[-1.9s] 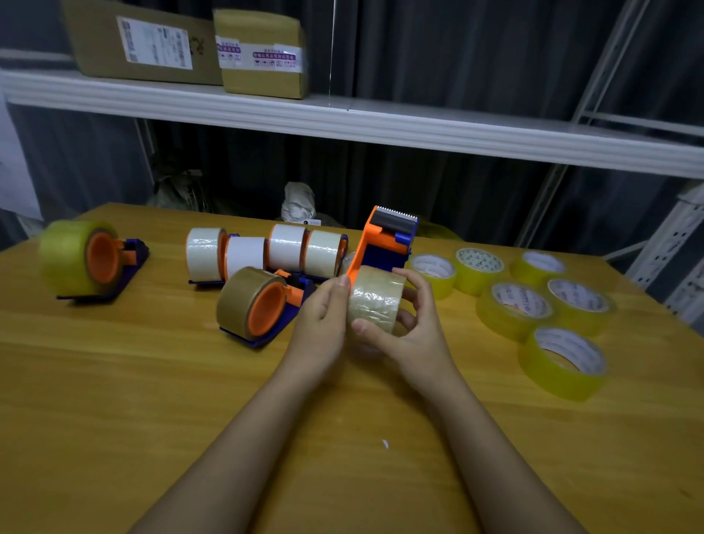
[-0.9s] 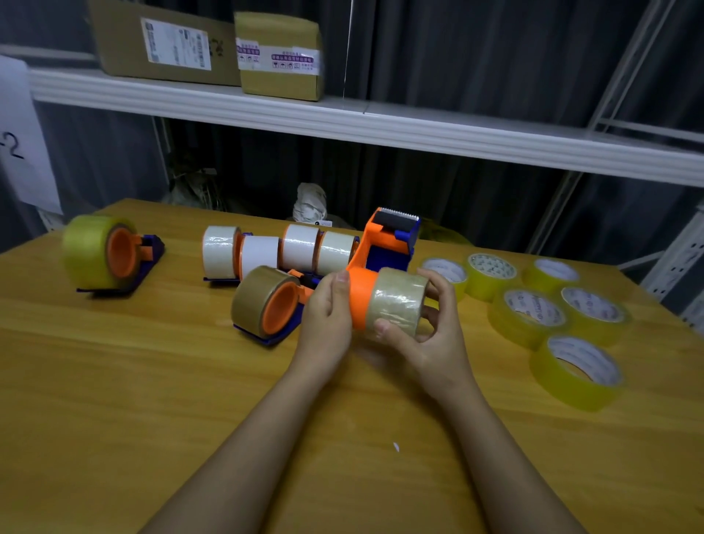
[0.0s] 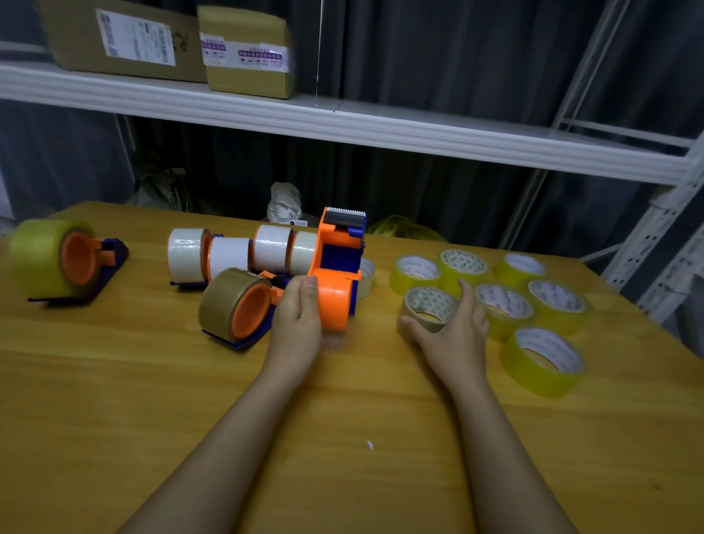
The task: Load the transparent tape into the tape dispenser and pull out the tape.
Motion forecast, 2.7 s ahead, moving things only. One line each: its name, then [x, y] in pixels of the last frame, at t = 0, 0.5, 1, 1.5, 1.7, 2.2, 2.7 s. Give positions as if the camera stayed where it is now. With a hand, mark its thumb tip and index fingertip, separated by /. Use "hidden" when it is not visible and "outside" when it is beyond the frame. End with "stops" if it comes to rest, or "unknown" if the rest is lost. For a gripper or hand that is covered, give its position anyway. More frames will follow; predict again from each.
orange and blue tape dispenser: [336, 270] [338, 268] [340, 273] [334, 269] [335, 271] [342, 266] [357, 272]
clear beige tape roll: [428, 314] [433, 309] [443, 312] stops
yellowish transparent tape roll: [415, 275] [415, 275] [404, 271] [393, 258] [378, 290] [359, 304] [352, 309]
left hand: [308, 273]/[324, 283] [312, 273]/[326, 284] [315, 278]/[330, 295] [304, 273]/[324, 284] [307, 276]/[327, 288] [324, 280]/[340, 288] [331, 280]/[357, 278]
right hand: [404, 315]/[464, 273] [428, 284]/[438, 265] [400, 273]/[403, 269] [396, 247]/[399, 251] [387, 286]/[386, 286] [363, 305]/[363, 296] [349, 309]/[370, 269]

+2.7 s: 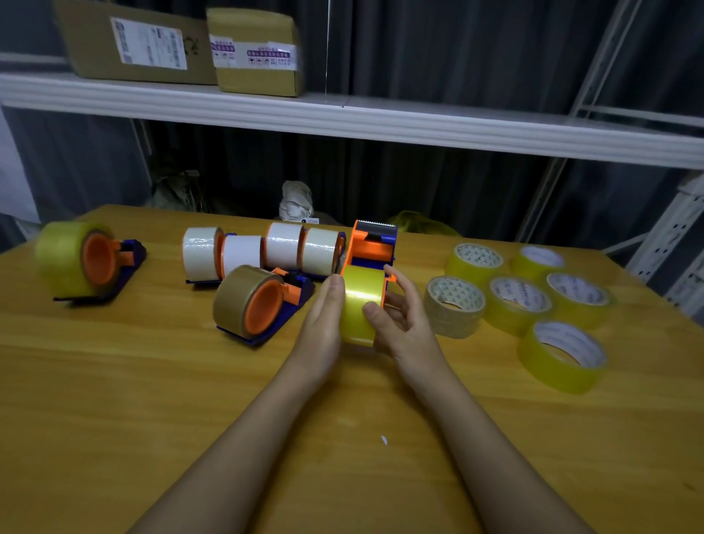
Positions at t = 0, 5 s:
orange and blue tape dispenser: [367, 266] [375, 290]
yellowish transparent tape roll: [362, 303] [367, 323]
left hand: [341, 276]/[368, 273] [377, 305]/[384, 292]
right hand: [359, 304]/[381, 263] [388, 302]/[383, 302]

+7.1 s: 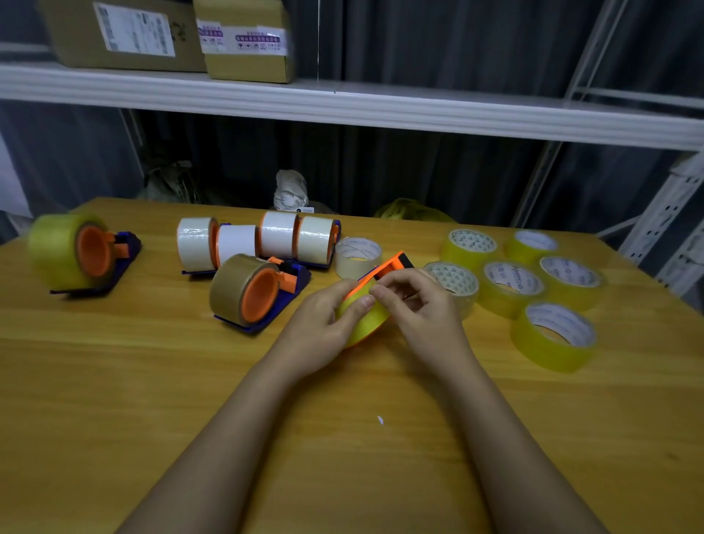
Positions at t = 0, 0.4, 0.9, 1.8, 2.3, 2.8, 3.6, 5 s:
orange and blue tape dispenser: [370, 283] [375, 286] [390, 287] [379, 290] [380, 297] [374, 289] stops
left hand: [373, 294]/[377, 285] [376, 297]/[378, 285] [385, 300]/[391, 287] [374, 300]/[376, 292] [367, 289]/[361, 301] [360, 284]/[350, 300] [365, 290]/[358, 303] [362, 285]/[351, 302]
right hand: [373, 289]/[376, 287] [386, 284]/[382, 284] [425, 271]/[418, 276] [422, 272]/[416, 277] [437, 268]/[435, 272] [435, 281]/[436, 294] [441, 280]/[443, 294] [439, 269]/[436, 277]

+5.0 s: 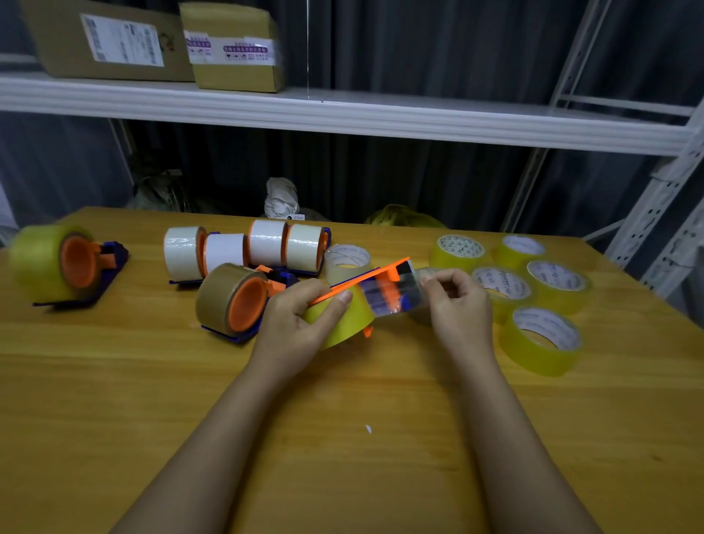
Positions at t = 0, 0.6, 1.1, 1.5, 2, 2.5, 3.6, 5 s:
orange and blue tape dispenser: [364, 295] [365, 298] [364, 299] [362, 296] [363, 303] [363, 305] [366, 300] [348, 298]
yellowish transparent tape roll: [341, 316] [344, 320] [343, 323] [338, 317] [337, 322] [335, 321] [340, 315] [323, 306]
left hand: [347, 293]/[337, 310] [355, 299]/[342, 308] [356, 303]/[341, 313] [344, 294]/[334, 316] [340, 294]/[327, 320] [335, 292]/[322, 318] [330, 296]/[339, 305] [328, 278]/[325, 300]
right hand: [425, 275]/[422, 284] [433, 281]/[430, 291] [440, 277]/[434, 286] [434, 268]/[430, 275] [434, 266]/[428, 270] [432, 265]/[428, 268] [450, 268]/[444, 272] [430, 263]/[424, 267]

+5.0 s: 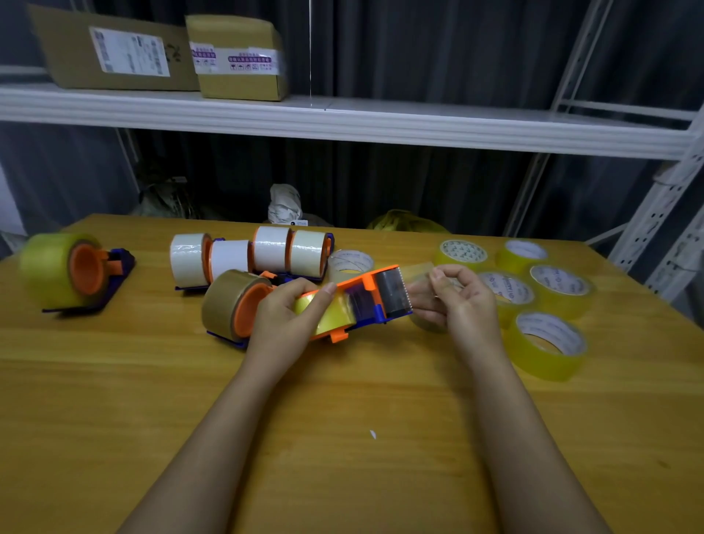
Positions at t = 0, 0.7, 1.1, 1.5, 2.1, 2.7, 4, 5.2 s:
left hand: [332, 284]/[329, 305] [315, 278]/[318, 301] [320, 279]/[319, 300] [321, 281]/[321, 299] [316, 278]/[319, 298] [320, 281]/[320, 299] [325, 281]/[325, 300] [318, 277]/[323, 301]
right hand: [432, 269]/[427, 273] [448, 265]/[443, 261] [407, 276]/[397, 278] [402, 279]/[393, 278] [422, 271]/[409, 271] [412, 274]/[408, 275] [406, 281]/[400, 271] [400, 281]/[391, 268]

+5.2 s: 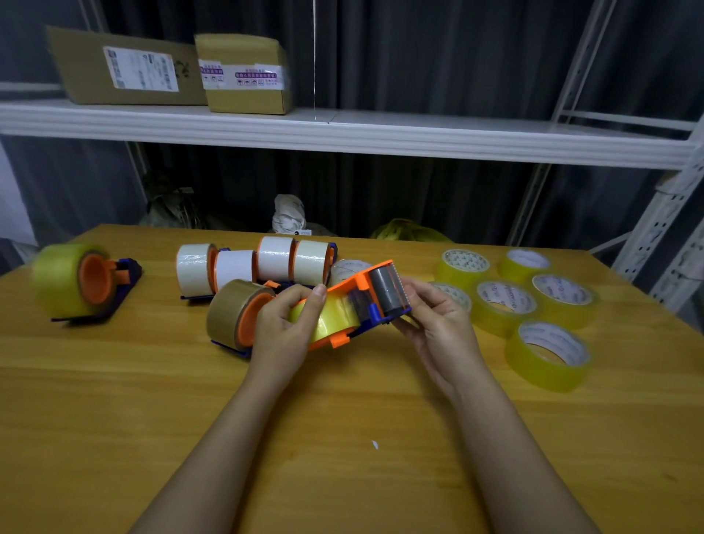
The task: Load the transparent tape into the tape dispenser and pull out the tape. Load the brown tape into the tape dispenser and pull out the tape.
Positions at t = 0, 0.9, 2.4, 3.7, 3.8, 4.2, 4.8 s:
orange and blue tape dispenser: [352, 305] [340, 292] [336, 284] [141, 274] [143, 281] [137, 284] [125, 291]
yellowish transparent tape roll: [329, 316] [320, 313] [348, 296] [139, 271] [140, 277] [134, 281] [122, 287]
left hand: [321, 288]/[326, 311] [304, 275]/[318, 299] [304, 271]/[318, 259] [123, 247]/[126, 251] [125, 252]/[124, 260] [147, 242]/[133, 227] [270, 295]/[240, 295]
right hand: [402, 291]/[392, 279] [374, 303]/[374, 266] [353, 277]/[355, 277] [204, 233]/[190, 230] [215, 232]/[200, 227] [247, 239]/[231, 236] [311, 288]/[297, 285]

